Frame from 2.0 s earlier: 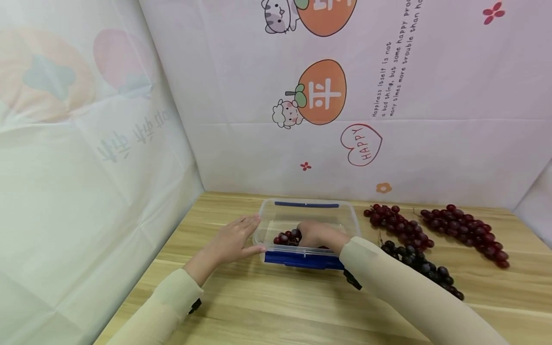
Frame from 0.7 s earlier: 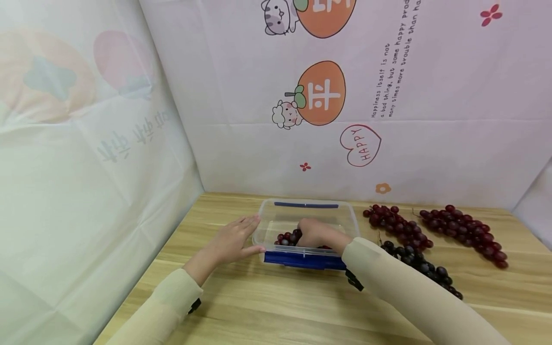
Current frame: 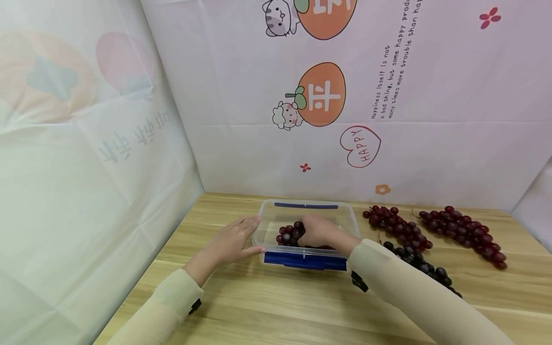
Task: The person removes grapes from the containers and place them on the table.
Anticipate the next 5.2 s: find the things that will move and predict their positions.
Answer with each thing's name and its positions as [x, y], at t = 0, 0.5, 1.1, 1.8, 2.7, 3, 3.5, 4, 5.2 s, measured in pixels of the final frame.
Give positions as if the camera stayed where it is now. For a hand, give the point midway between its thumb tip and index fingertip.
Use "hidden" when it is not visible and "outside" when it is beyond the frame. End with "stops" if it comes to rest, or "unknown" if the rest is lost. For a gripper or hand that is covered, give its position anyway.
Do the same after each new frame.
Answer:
bunch of dark red grapes: [298, 234] [300, 229] [299, 222] [300, 215] [307, 206] [308, 202] [314, 192] [331, 181] [394, 179]
right hand: [306, 239] [308, 230] [304, 221] [308, 209] [315, 198] [317, 195] [324, 186] [344, 172] [412, 174]

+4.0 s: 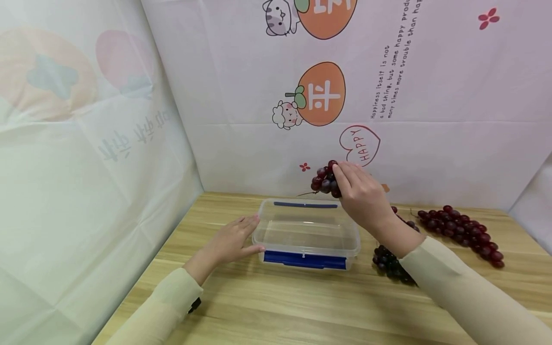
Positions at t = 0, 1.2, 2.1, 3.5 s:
bunch of dark red grapes: [331, 180] [394, 178] [454, 192] [485, 236]
right hand: [344, 172] [411, 174] [475, 192] [506, 244]

